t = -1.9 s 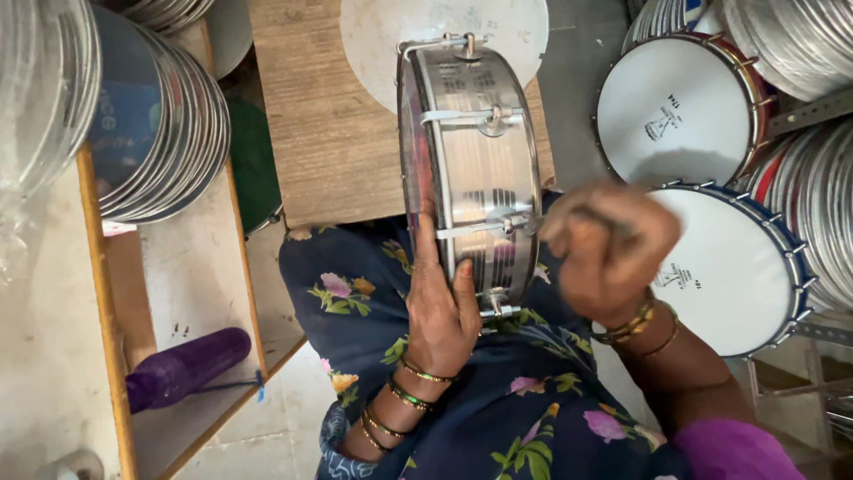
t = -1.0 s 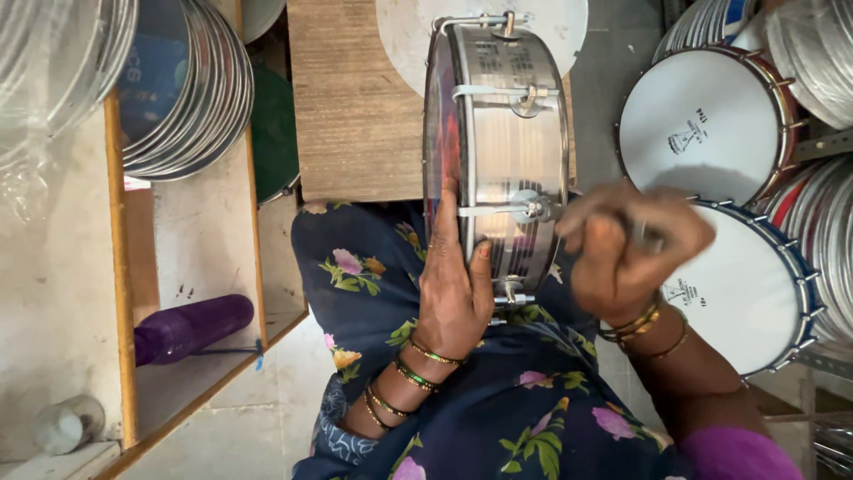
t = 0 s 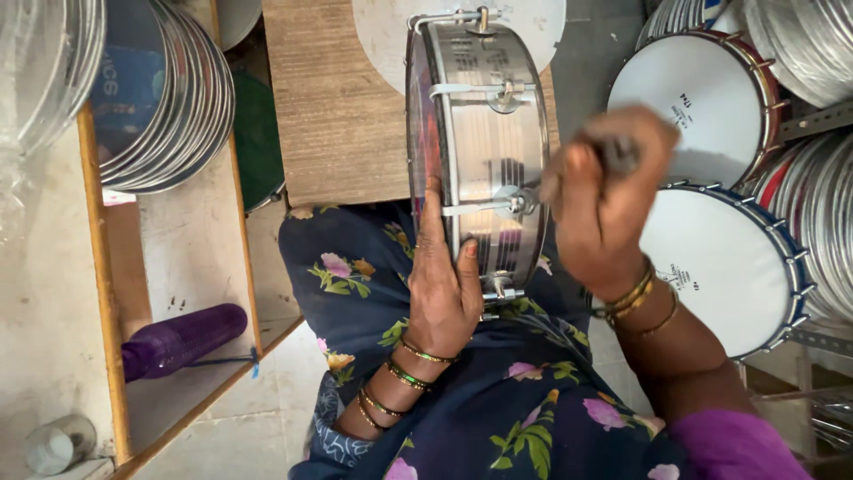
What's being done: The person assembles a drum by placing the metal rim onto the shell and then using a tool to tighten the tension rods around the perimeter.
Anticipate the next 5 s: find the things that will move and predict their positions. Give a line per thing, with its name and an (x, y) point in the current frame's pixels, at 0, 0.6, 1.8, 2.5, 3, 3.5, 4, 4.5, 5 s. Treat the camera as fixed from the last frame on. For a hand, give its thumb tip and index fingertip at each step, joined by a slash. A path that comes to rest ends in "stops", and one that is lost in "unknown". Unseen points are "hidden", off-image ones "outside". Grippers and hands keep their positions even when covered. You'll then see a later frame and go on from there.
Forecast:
small metal wrench: (576, 173) (579, 218) (550, 150) (564, 231) (545, 128) (568, 213) (600, 173) (574, 215) (600, 184)
left hand: (468, 239)/(425, 187) (463, 238)/(420, 184) (459, 236)/(415, 182) (458, 235)/(411, 183) (449, 237)/(406, 186) (460, 241)/(415, 188) (457, 242)/(415, 188) (465, 245)/(422, 192) (460, 244)/(415, 190)
right hand: (579, 156)/(595, 134) (575, 201)/(597, 193) (538, 127)/(549, 97) (560, 210)/(587, 211) (544, 91)/(547, 55) (556, 196)/(578, 180) (610, 152)/(627, 120) (566, 205)/(594, 190) (601, 160)/(617, 133)

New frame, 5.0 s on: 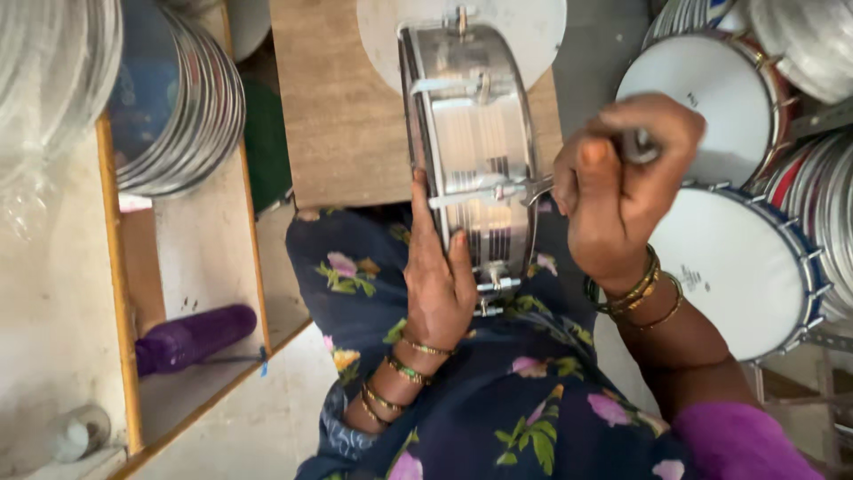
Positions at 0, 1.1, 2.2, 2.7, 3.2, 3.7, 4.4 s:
steel drum with tension rods: (469, 160) (474, 142) (475, 165) (481, 175) (463, 159) (450, 149) (476, 170)
small metal wrench: (589, 168) (575, 238) (533, 134) (544, 140) (552, 222) (546, 148) (612, 159)
left hand: (456, 233)/(412, 182) (457, 231)/(413, 181) (457, 230)/(406, 178) (453, 150)/(401, 97) (451, 156)/(399, 102) (458, 158)/(394, 102) (438, 168)/(397, 116)
right hand: (589, 145)/(604, 118) (550, 262)/(566, 275) (520, 82)/(514, 63) (535, 93)/(527, 70) (540, 224)/(551, 221) (535, 99)/(547, 87) (619, 125)/(639, 95)

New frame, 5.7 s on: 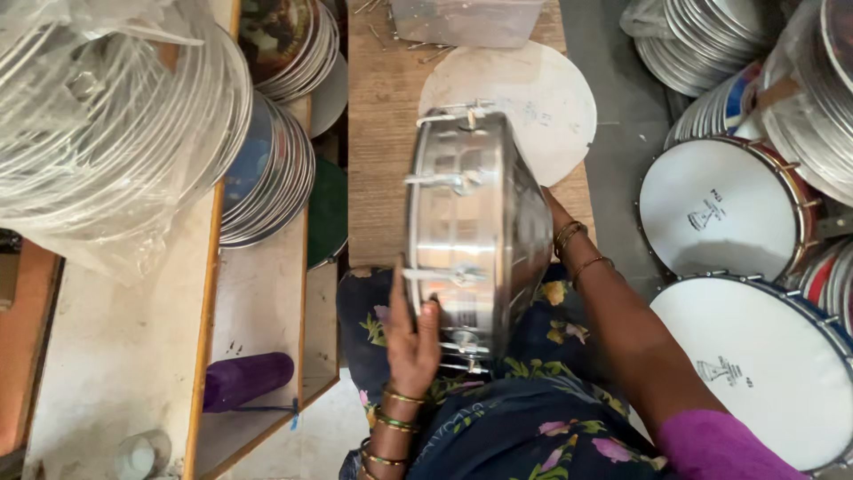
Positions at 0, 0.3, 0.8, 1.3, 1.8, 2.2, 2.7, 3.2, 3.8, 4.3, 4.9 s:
steel drum with tension rods: (473, 233) (478, 228) (481, 218) (476, 216) (475, 220) (474, 227) (481, 233) (479, 228) (481, 219) stops
small metal wrench: hidden hidden (617, 217) (546, 239) (515, 181) (535, 210) (536, 206) (528, 198) (520, 233) (534, 232) (529, 218)
left hand: (429, 302)/(399, 263) (443, 282)/(396, 243) (443, 259)/(420, 236) (445, 256)/(418, 221) (447, 259)/(424, 223) (444, 262)/(421, 226) (446, 265)/(423, 228) (446, 263)/(425, 226) (448, 258)/(426, 221) (452, 256)/(424, 216) (453, 253)/(425, 216)
right hand: (519, 168)/(501, 178) (516, 177)/(510, 179) (629, 194)/(650, 161) (551, 237)/(565, 209) (513, 153)/(523, 115) (530, 208)/(542, 170) (534, 163)/(544, 127) (519, 173)/(529, 144) (519, 228)/(525, 214) (539, 220)/(550, 208) (532, 203)/(535, 189)

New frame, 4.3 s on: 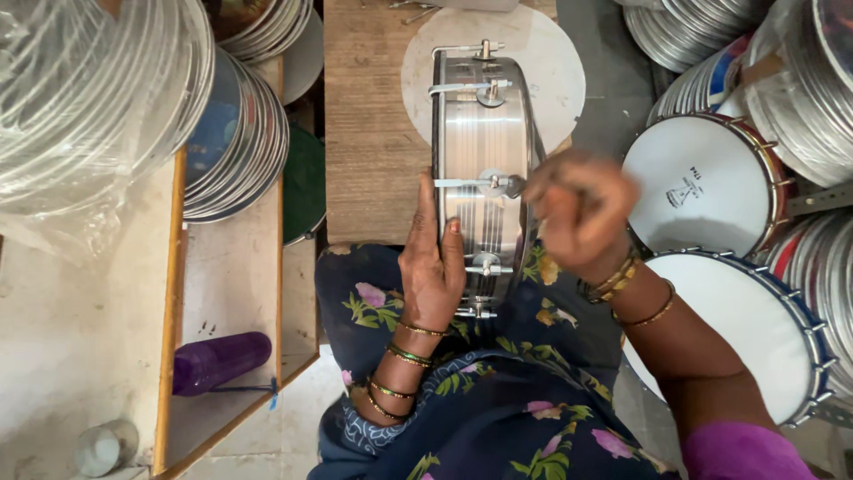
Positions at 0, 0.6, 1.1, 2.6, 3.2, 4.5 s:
small metal wrench: (549, 193) (544, 177) (517, 124) (535, 135) (525, 130) (507, 133)
right hand: (554, 179)/(571, 164) (548, 160)/(554, 143) (509, 81)/(505, 50) (533, 120)/(537, 86) (520, 95)/(525, 55) (492, 88)/(490, 47)

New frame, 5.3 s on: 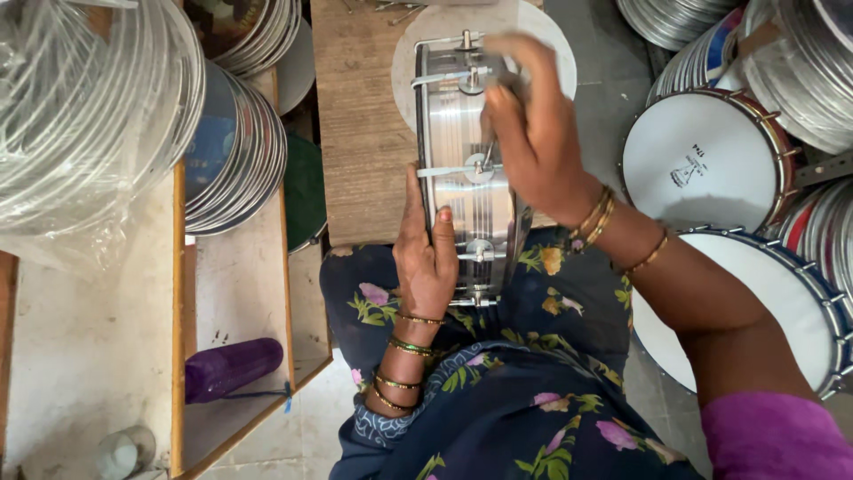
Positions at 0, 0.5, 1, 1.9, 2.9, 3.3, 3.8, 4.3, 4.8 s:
small metal wrench: (496, 120) (521, 110) (505, 165) (496, 129) (491, 132) (488, 141) (497, 116) (507, 115) (537, 99)
right hand: (495, 93)/(497, 57) (507, 87)/(514, 41) (485, 163)/(477, 158) (485, 120)/(485, 84) (484, 118)/(488, 80) (483, 124)/(480, 93) (484, 71)/(481, 29) (501, 88)/(499, 59) (540, 67)/(544, 28)

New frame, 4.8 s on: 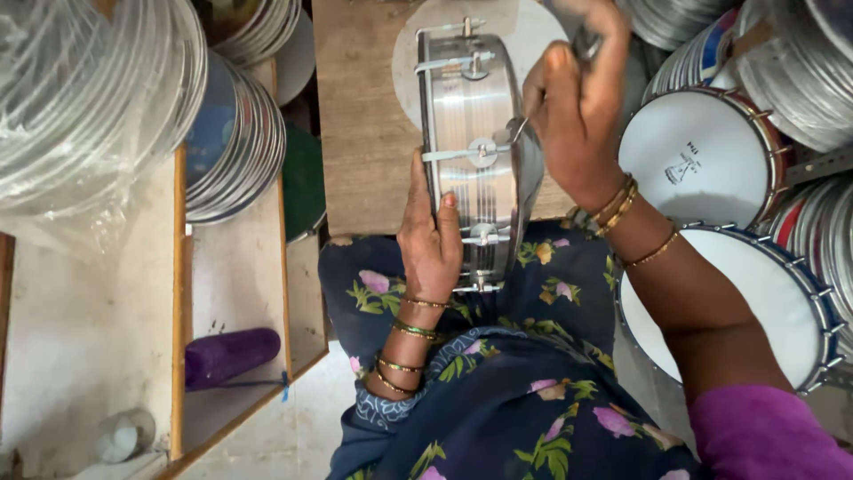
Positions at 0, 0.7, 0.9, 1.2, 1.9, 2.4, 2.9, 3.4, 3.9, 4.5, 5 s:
steel drum with tension rods: (476, 155) (477, 153) (478, 159) (476, 160) (476, 148) (486, 162) (482, 162) (482, 165) (483, 158) (491, 146) (488, 156)
small metal wrench: (549, 91) (510, 93) (512, 99) (512, 149) (511, 103) (523, 118) (533, 181) (584, 213) (572, 236) (584, 242) (563, 179)
left hand: (445, 199)/(416, 158) (452, 196)/(420, 157) (452, 201)/(420, 160) (454, 200)/(420, 158) (456, 200)/(422, 158) (458, 206)/(423, 160) (466, 175)/(417, 133) (468, 175)/(420, 131) (473, 173)/(435, 133) (481, 170)/(441, 128) (480, 181)/(442, 139)
right hand: (554, 59)/(558, 20) (500, 51)/(493, 11) (507, 52)/(507, 14) (515, 132)/(516, 101) (508, 73)/(505, 38) (510, 84)/(508, 48) (536, 167)/(536, 135) (584, 213)/(601, 181) (571, 256)/(595, 260) (579, 239)/(580, 244) (556, 161)/(566, 123)

